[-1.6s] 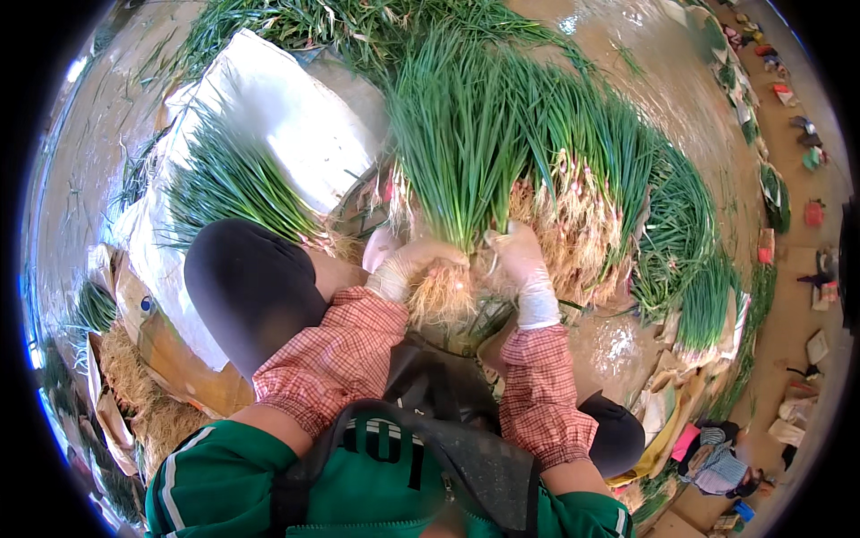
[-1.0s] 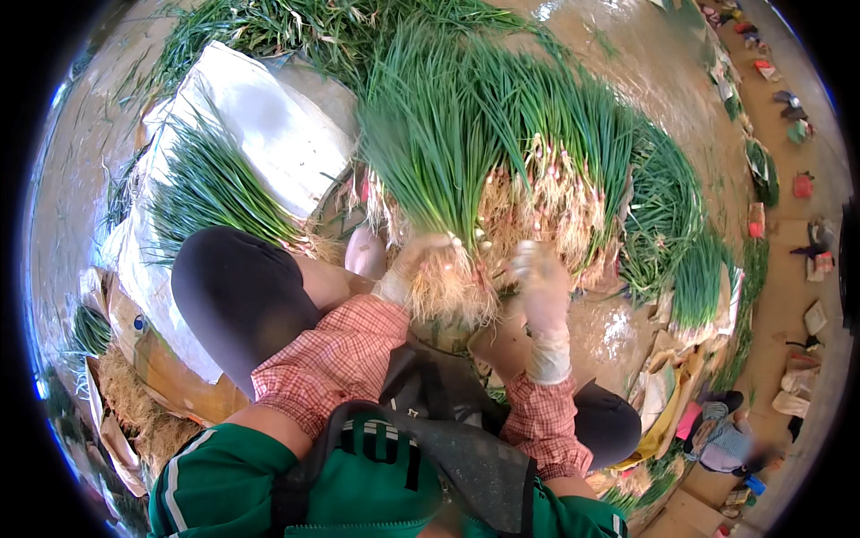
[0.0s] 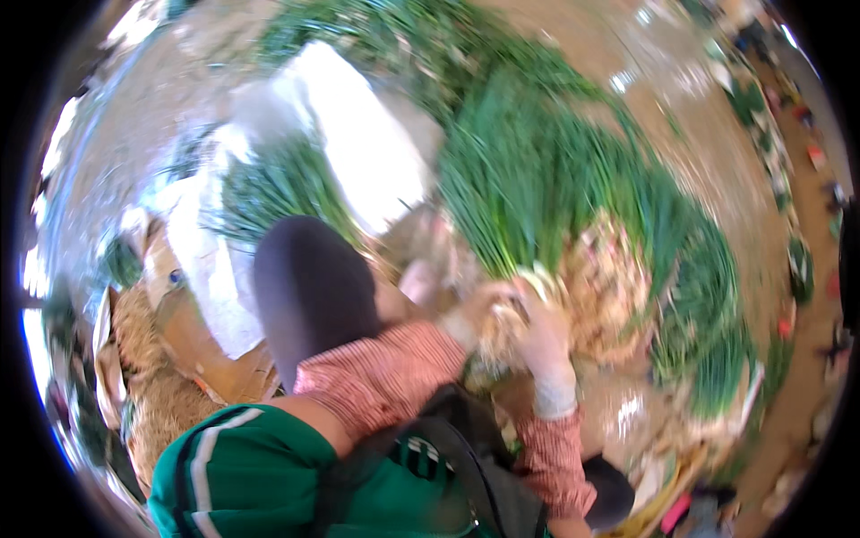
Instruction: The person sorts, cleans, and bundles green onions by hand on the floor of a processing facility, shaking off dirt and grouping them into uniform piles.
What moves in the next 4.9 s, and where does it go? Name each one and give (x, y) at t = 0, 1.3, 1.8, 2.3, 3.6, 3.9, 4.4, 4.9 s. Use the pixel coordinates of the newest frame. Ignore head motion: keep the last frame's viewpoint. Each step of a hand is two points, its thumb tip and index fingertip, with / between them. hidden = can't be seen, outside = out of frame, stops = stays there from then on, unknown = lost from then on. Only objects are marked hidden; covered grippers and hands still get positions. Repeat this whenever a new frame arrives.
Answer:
bunch of green onions: (511, 222) (159, 188) (256, 241) (331, 185) stops
bunch of green onions: hidden hidden hidden hidden (554, 201) (536, 197) (564, 187) (574, 232)
left hand: (511, 293)/(523, 290) (173, 216)/(196, 199) (320, 276)/(324, 285) (251, 294)/(247, 294) (552, 249)/(552, 250) (539, 231)/(546, 235) (558, 235)/(562, 236) (593, 281)/(600, 282)
right hand: (510, 300)/(522, 278) (524, 340)/(533, 324) (524, 376)/(530, 365) (505, 301)/(503, 294) (588, 291)/(584, 287) (608, 300)/(602, 295) (578, 303)/(577, 299) (558, 319)/(564, 305)

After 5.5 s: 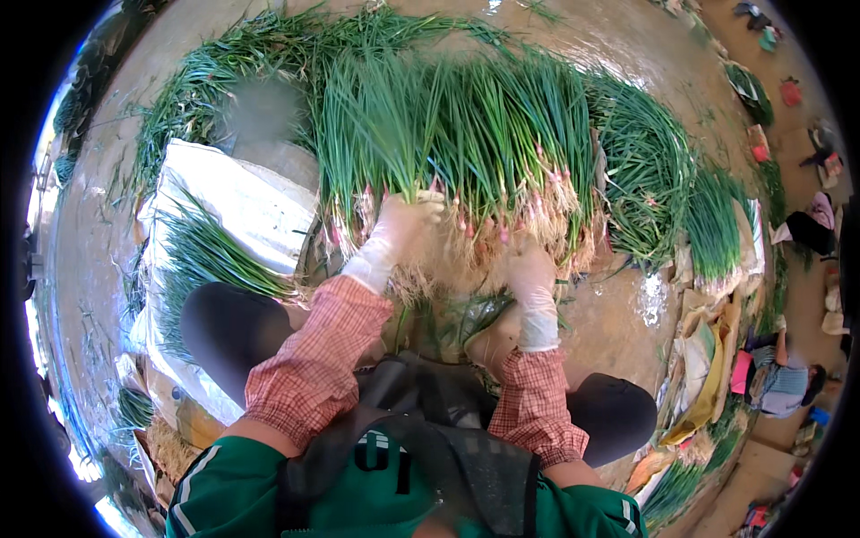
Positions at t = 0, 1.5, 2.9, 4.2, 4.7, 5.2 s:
bunch of green onions: (400, 155) (413, 171) (478, 152) (457, 160) (457, 174) (434, 183)
left hand: (437, 204)/(442, 200) (446, 209)/(451, 210) (510, 195)/(512, 202) (484, 211)/(488, 211) (493, 224)/(499, 229) (453, 231)/(456, 236)
right hand: (510, 249)/(519, 242) (459, 256)/(454, 254) (537, 206)/(534, 208) (530, 161)/(547, 172) (533, 164)/(529, 166) (457, 234)/(464, 238)

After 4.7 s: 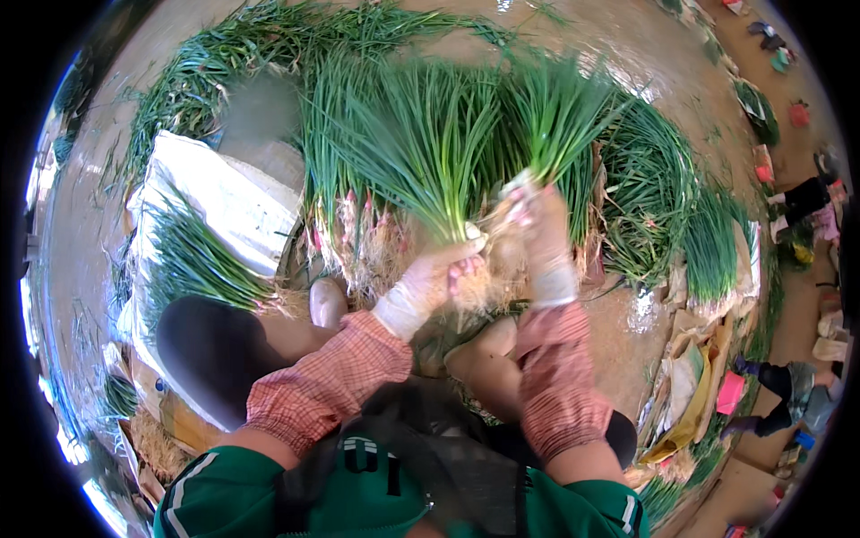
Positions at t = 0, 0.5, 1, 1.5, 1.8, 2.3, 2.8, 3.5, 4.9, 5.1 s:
bunch of green onions: (441, 188) (416, 197) (415, 193) (408, 203) (404, 205) (409, 207) (386, 210) (416, 212) (371, 210) (380, 210)
left hand: (475, 245)/(482, 248) (432, 251)/(435, 255) (434, 231)/(450, 226) (431, 258)/(445, 251) (426, 266)/(438, 261) (429, 268)/(443, 259) (400, 251)/(405, 268) (422, 261)/(427, 267) (377, 267)/(410, 244) (385, 271)/(420, 248)
right hand: (525, 180)/(520, 181) (437, 252)/(446, 254) (522, 212)/(539, 191) (520, 184)/(529, 185) (509, 177)/(525, 191) (533, 165)/(525, 169) (474, 219)/(460, 215) (458, 305)/(478, 272) (576, 201)/(561, 195) (520, 189)/(528, 189)

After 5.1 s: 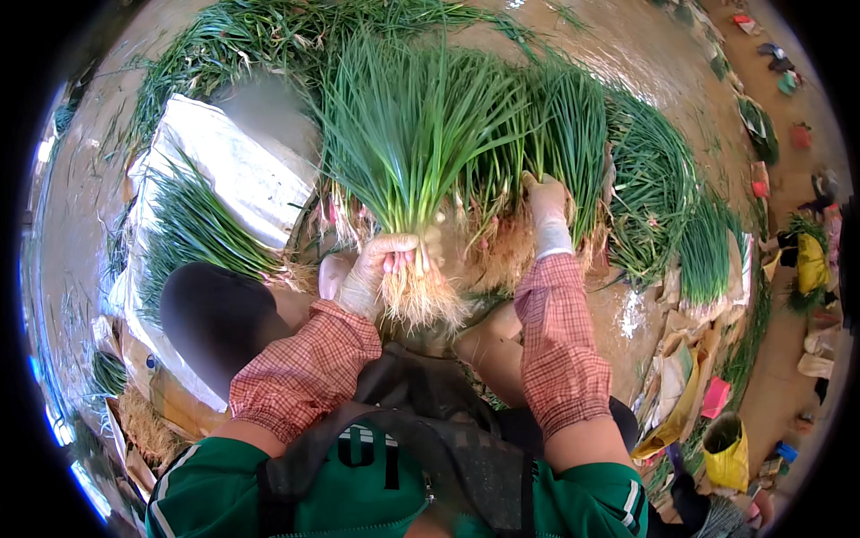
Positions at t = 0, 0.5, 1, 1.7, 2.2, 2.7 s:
bunch of green onions: (410, 182) (399, 185) (403, 181) (434, 199) (464, 197) (456, 169)
left hand: (413, 241)/(444, 222) (396, 249)/(413, 235) (401, 250)/(419, 237) (436, 264)/(434, 273) (469, 254)/(466, 262) (522, 220)/(568, 213)
right hand: (529, 177)/(536, 178) (553, 192)/(545, 192) (491, 244)/(502, 241) (473, 264)/(468, 261) (464, 294)/(483, 263) (553, 358)/(547, 282)

